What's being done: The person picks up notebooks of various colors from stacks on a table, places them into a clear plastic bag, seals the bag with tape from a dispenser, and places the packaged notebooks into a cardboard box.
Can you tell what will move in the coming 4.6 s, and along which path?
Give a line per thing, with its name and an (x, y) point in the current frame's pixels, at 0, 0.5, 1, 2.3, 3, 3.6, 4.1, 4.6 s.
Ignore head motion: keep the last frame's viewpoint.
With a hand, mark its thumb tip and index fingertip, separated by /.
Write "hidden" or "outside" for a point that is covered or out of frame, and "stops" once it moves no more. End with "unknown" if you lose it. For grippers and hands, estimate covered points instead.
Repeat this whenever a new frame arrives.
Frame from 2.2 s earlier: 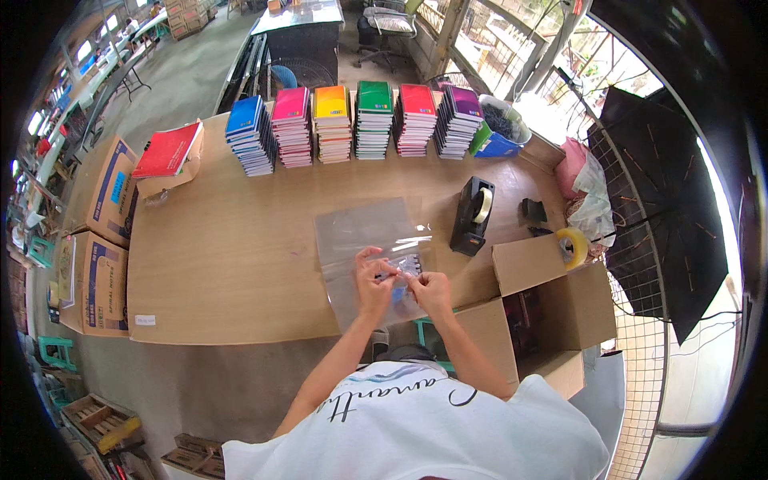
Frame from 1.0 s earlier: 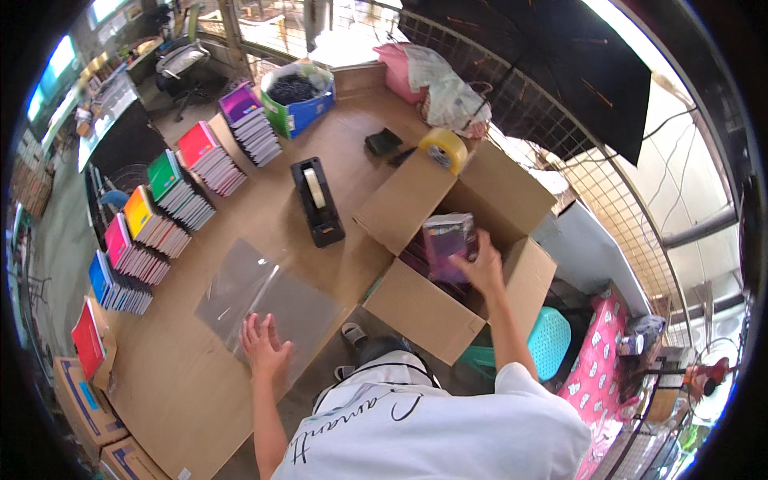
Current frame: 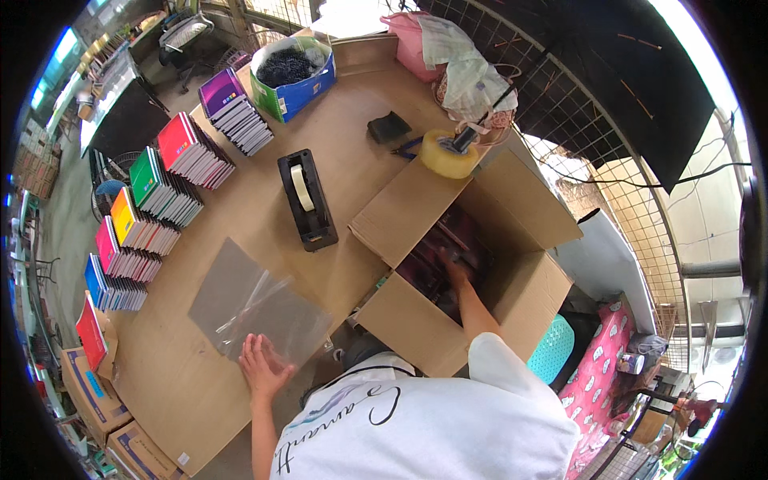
yellow packing tape roll: (449, 154) (449, 154) (449, 154) (438, 140) (458, 142) (464, 140) stops
open black umbrella: (594, 66) (594, 66) (594, 66) (579, 18) outside outside (91, 157) (91, 157)
left hand: (290, 369)/(258, 337) (292, 370)/(262, 337) (292, 371)/(260, 339) (434, 175)/(440, 155) (450, 171)/(458, 160) (466, 178)/(472, 155) (370, 272)/(356, 248) (283, 360)/(257, 343)
right hand: (439, 250)/(449, 251) (463, 230)/(460, 233) (492, 98)/(516, 97) (479, 122)/(484, 123) (483, 94)/(484, 108) (475, 115)/(493, 118) (487, 112)/(487, 102) (281, 342)/(262, 316)

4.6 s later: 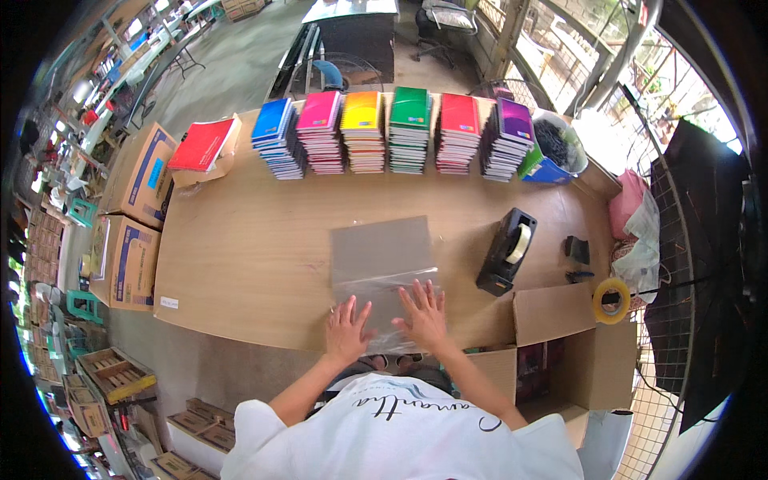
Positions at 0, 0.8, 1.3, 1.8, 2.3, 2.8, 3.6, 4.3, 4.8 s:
clear plastic wrapping sheet: (386, 306) (396, 321) (398, 320) (395, 291) stops
bunch of spiral notebooks with blue cover: (271, 119) (271, 119) (271, 119) (271, 119) (276, 118) (269, 109) (294, 181) (353, 166) (353, 170)
pink spiral notebook: (318, 110) (318, 110) (318, 110) (318, 110) (318, 110) (318, 110) (317, 103) (345, 161) (346, 164)
left hand: (373, 333)/(371, 304) (371, 358)/(367, 320) (360, 358)/(364, 322) (322, 258)/(321, 237) (273, 128)/(254, 120) (257, 116)/(217, 115) (270, 175)/(285, 171) (335, 154)/(338, 148) (337, 155)/(342, 151)
right hand: (392, 321)/(399, 292) (432, 319)/(453, 308) (434, 349)/(414, 327) (438, 303)/(430, 290) (285, 108)/(298, 101) (278, 107)/(290, 87) (323, 97)/(344, 84) (437, 109)/(449, 102) (427, 104)/(437, 98)

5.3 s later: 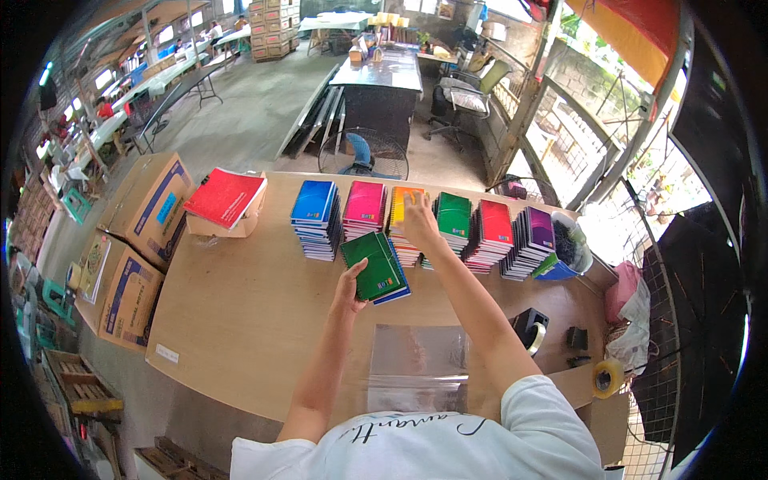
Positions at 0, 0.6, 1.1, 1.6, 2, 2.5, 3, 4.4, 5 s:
bunch of spiral notebooks with blue cover: (378, 269) (390, 279) (403, 298) (425, 292) (416, 291) (420, 291) (430, 307) (464, 375) (423, 375)
green spiral notebook: (372, 265) (387, 275) (395, 285) (415, 277) (403, 275) (407, 274) (410, 284) hidden hidden
yellow spiral notebook: (406, 206) (407, 214) (407, 321) (430, 303) (421, 294) (425, 291) (450, 322) hidden hidden
red spiral notebook: (494, 222) (494, 222) (494, 222) (494, 222) (493, 222) (488, 266) (433, 305) (478, 347) hidden
left hand: (364, 260)/(372, 258) (381, 267)/(387, 268) (386, 291)/(399, 292) (413, 285)/(422, 285) (402, 286)/(412, 285) (407, 282)/(417, 284) (419, 298)/(431, 296) (399, 401)/(408, 368) (417, 407)/(405, 347)
right hand: (399, 222)/(407, 195) (402, 232)/(398, 221) (429, 283)/(412, 282) (489, 227)/(519, 213) (496, 228)/(510, 227) (490, 263)/(480, 245) (520, 246)/(542, 225) (466, 389)/(471, 356) (419, 400)/(445, 351)

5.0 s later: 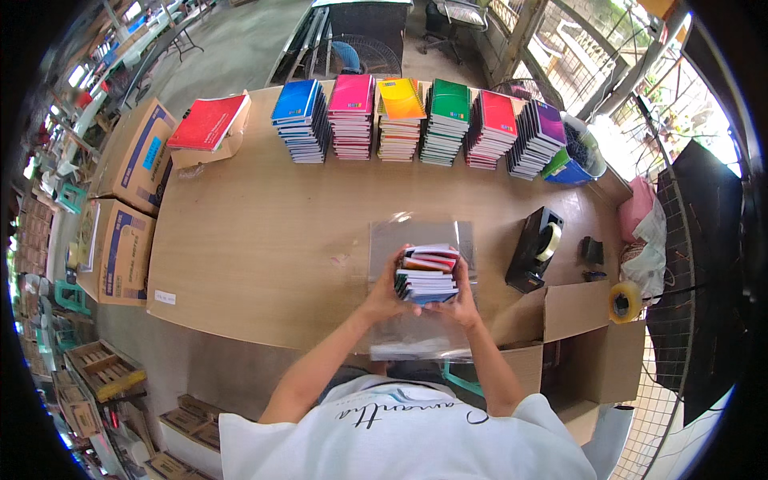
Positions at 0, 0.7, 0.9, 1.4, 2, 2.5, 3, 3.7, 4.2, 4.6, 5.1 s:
bunch of spiral notebooks with blue cover: (427, 276) (424, 294) (423, 290) (424, 291) (420, 288) (422, 287) (415, 295) (410, 281) stops
left hand: (423, 315)/(406, 246) (428, 315)/(409, 267) (426, 318)/(409, 267) (426, 320)/(396, 278) (424, 313)/(405, 266) (420, 308)/(407, 270) (397, 343)/(393, 319) (397, 346)/(393, 323) (390, 339)/(390, 334) (393, 326)/(387, 318) (394, 314)/(385, 309)
right hand: (425, 307)/(451, 249) (417, 326)/(451, 267) (417, 324)/(447, 268) (420, 320)/(441, 276) (417, 307)/(436, 264) (405, 300)/(430, 272) (401, 297)/(406, 269) (393, 283)/(405, 259) (416, 315)/(424, 293) (432, 329)/(432, 322) (431, 356)/(422, 336)

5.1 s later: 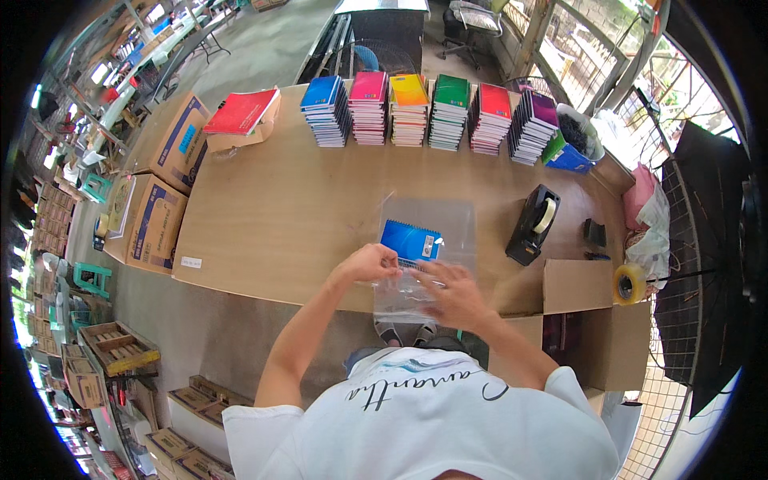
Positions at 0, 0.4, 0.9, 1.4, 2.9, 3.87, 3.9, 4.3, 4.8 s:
clear plastic wrapping sheet: (414, 276) (415, 259) (416, 253) (415, 253) (416, 246) stops
left hand: (399, 274)/(392, 271) (399, 255)/(394, 250) (428, 290)/(430, 257) (430, 300)/(433, 266) (425, 290)/(425, 255) (440, 285)/(418, 240) (440, 285)/(417, 239) (438, 282)/(411, 242) (401, 275)/(406, 253)
right hand: (431, 315)/(423, 293) (428, 263)/(426, 249) (451, 233)/(454, 230) (405, 219)/(421, 236) (419, 212)/(418, 206) (414, 245)/(411, 243) (414, 244)/(412, 243) (409, 252)/(408, 250) (408, 274)/(409, 250)

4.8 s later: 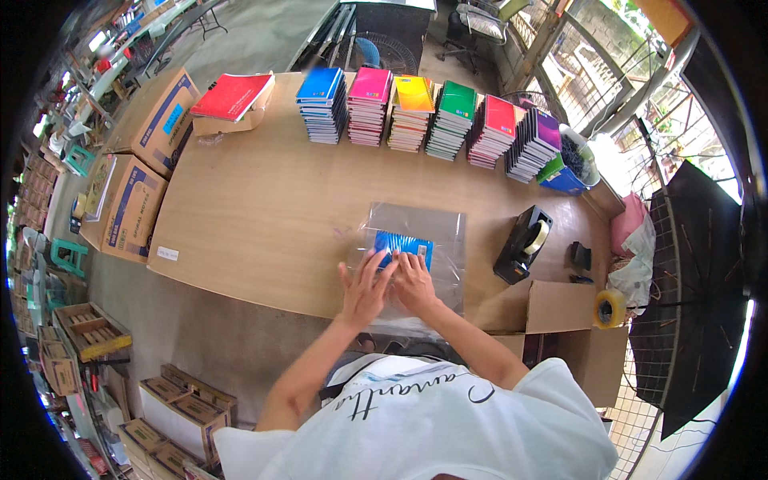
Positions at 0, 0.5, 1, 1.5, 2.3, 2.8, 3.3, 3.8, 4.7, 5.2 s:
clear plastic wrapping sheet: (404, 256) (405, 255) (401, 255) (404, 255) (404, 255) (403, 256) (405, 254) (418, 270) (417, 263) (415, 257)
bunch of spiral notebooks with blue cover: (403, 252) (403, 254) (399, 254) (401, 255) (401, 254) (401, 254) (405, 253) (419, 266) stops
left hand: (388, 286)/(395, 265) (386, 279)/(402, 259) (386, 283)/(398, 262) (387, 282)/(400, 261) (390, 276)/(398, 256) (358, 257)/(351, 235) (422, 291)/(383, 255) (393, 297)/(384, 270) (403, 274)/(409, 229) (425, 295)/(432, 275)
right hand: (394, 284)/(396, 260) (407, 289)/(404, 268) (500, 278)/(503, 274) (521, 270)/(520, 276) (404, 264)/(435, 222) (418, 290)/(427, 234) (405, 271)/(417, 225) (457, 284)/(445, 264) (416, 270)/(432, 210) (419, 267)/(435, 210)

